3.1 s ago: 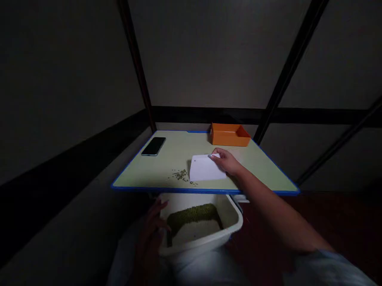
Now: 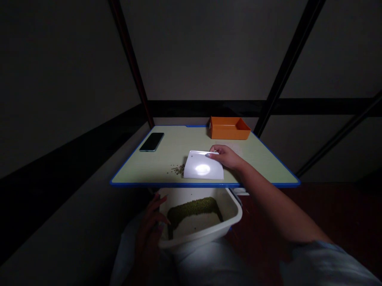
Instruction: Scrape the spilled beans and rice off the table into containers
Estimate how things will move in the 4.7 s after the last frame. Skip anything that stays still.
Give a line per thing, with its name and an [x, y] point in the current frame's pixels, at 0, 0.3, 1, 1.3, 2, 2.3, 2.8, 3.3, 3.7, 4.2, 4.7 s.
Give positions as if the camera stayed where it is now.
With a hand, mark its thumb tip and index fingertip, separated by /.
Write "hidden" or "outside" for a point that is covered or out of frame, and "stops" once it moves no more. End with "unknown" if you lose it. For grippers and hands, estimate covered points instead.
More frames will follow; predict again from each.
white plastic scraper: [204, 165] [207, 157] [186, 196] [187, 192] [193, 189] [193, 188] [194, 187] [191, 187] [192, 186] [192, 185] [189, 184]
right hand: [208, 157]/[212, 157] [215, 146]/[217, 149] [198, 210]/[202, 212] [196, 206]/[199, 206] [202, 202]/[202, 205] [202, 202]/[202, 203] [202, 201]/[201, 201] [199, 202]/[200, 202] [199, 201]/[200, 199] [199, 199]/[200, 199] [195, 199]/[190, 189]

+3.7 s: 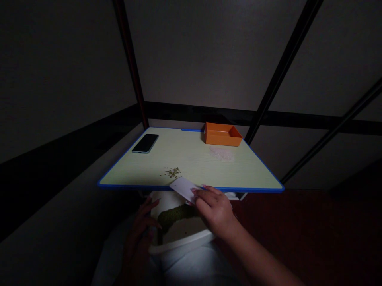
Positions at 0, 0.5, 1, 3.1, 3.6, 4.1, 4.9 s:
white plastic scraper: [186, 190] [186, 189] [183, 187] [199, 146] [207, 129] [196, 143] [195, 153]
right hand: [193, 205]/[193, 203] [193, 203]/[193, 203] [188, 203]/[184, 193] [202, 154]/[199, 154] [213, 132]/[211, 132] [202, 137]/[201, 137] [197, 145]/[196, 146]

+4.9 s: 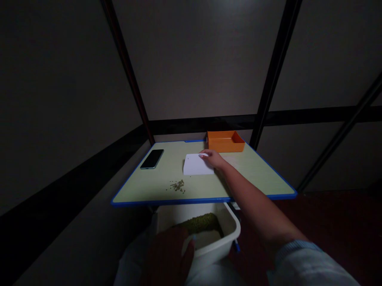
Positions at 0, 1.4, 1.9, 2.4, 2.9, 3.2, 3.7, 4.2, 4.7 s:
white plastic scraper: [199, 164] [203, 168] [201, 171] [201, 171] [202, 167] [202, 165] [201, 169] [199, 171] [198, 171]
left hand: [191, 244]/[189, 239] [183, 251]/[183, 260] [184, 250]/[184, 258] [184, 250]/[184, 259] [184, 251]/[184, 258] [184, 250]/[184, 260] [184, 250]/[183, 258] [185, 251]/[184, 259] [185, 251]/[183, 262]

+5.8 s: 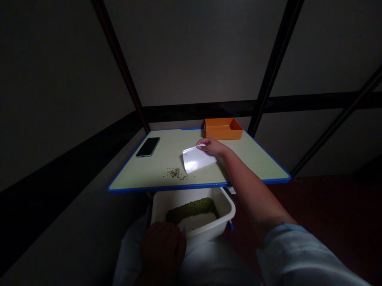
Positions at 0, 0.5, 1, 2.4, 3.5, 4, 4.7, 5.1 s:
white plastic scraper: [199, 159] [197, 161] [196, 161] [199, 162] [200, 166] [204, 169] [204, 168] [204, 163]
right hand: [197, 149]/[197, 149] [196, 150]/[196, 151] [195, 150]/[195, 151] [196, 152]/[198, 152] [201, 158]/[202, 156] [206, 162]/[207, 160] [206, 162]/[209, 158] [207, 157]/[209, 155]

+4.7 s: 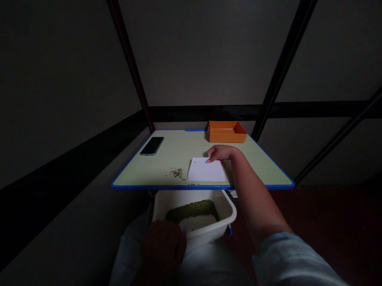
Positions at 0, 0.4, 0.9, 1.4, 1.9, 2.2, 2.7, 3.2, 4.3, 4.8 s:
right hand: [208, 164]/[211, 160] [209, 158]/[212, 156] [205, 163]/[208, 161] [205, 161]/[209, 159] [208, 157]/[211, 156] [206, 159]/[210, 157] [204, 158]/[206, 157] stops

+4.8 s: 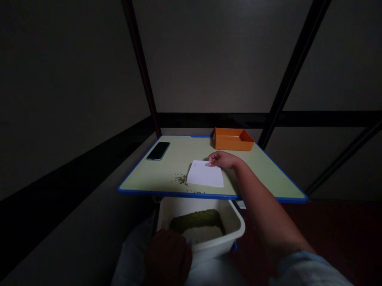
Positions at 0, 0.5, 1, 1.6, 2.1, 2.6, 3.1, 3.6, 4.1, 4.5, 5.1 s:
white plastic scraper: [205, 174] [206, 174] [205, 175] [204, 175] [207, 172] [209, 167] [210, 162] [207, 166] stops
right hand: [208, 167]/[211, 166] [208, 167]/[211, 165] [208, 168]/[210, 166] [207, 167]/[210, 166] [210, 165]/[214, 164] [211, 161]/[215, 160] [211, 153]/[215, 155] [208, 155]/[212, 158] [208, 153]/[211, 157] stops

